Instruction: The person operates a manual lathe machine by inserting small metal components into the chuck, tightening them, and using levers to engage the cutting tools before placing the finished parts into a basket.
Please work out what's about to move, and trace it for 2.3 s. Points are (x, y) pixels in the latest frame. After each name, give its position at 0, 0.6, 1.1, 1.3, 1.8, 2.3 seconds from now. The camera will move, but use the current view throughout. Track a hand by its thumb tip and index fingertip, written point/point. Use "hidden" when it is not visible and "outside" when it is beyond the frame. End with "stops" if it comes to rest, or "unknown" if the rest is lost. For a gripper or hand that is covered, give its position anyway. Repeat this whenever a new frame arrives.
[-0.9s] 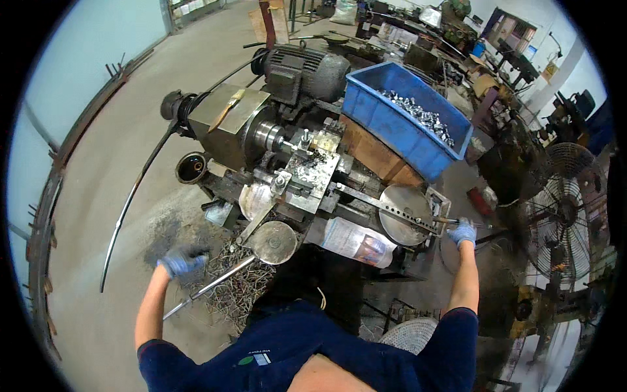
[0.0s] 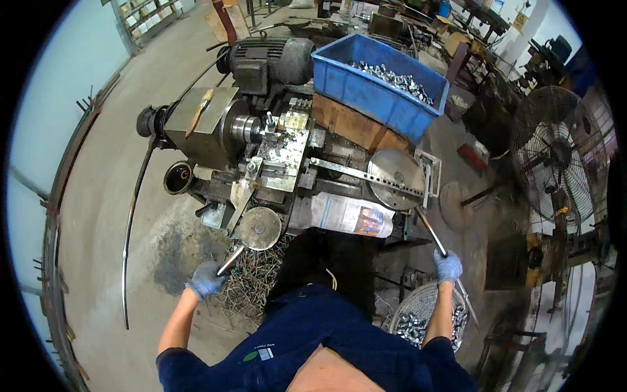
straight steel lever on a round hub: (211, 278) (210, 282) (225, 278) stops
steel feed lever with perforated linkage: (446, 258) (454, 184) stops
long curved chuck lever: (134, 204) (134, 204) (134, 204) (134, 204) (134, 204) (144, 180)
small shiny metal component: hidden hidden hidden (428, 256) (357, 152) hidden
left hand: (227, 276)/(226, 271) (232, 277)/(228, 272) (204, 214)/(197, 207) (220, 210)/(214, 213) (195, 210)/(192, 209) (150, 237)/(143, 241)
right hand: (437, 250)/(444, 256) (448, 186)/(463, 176) (422, 246)/(434, 243) (423, 255)/(431, 255) (356, 154)/(366, 145) (249, 153)/(255, 137)

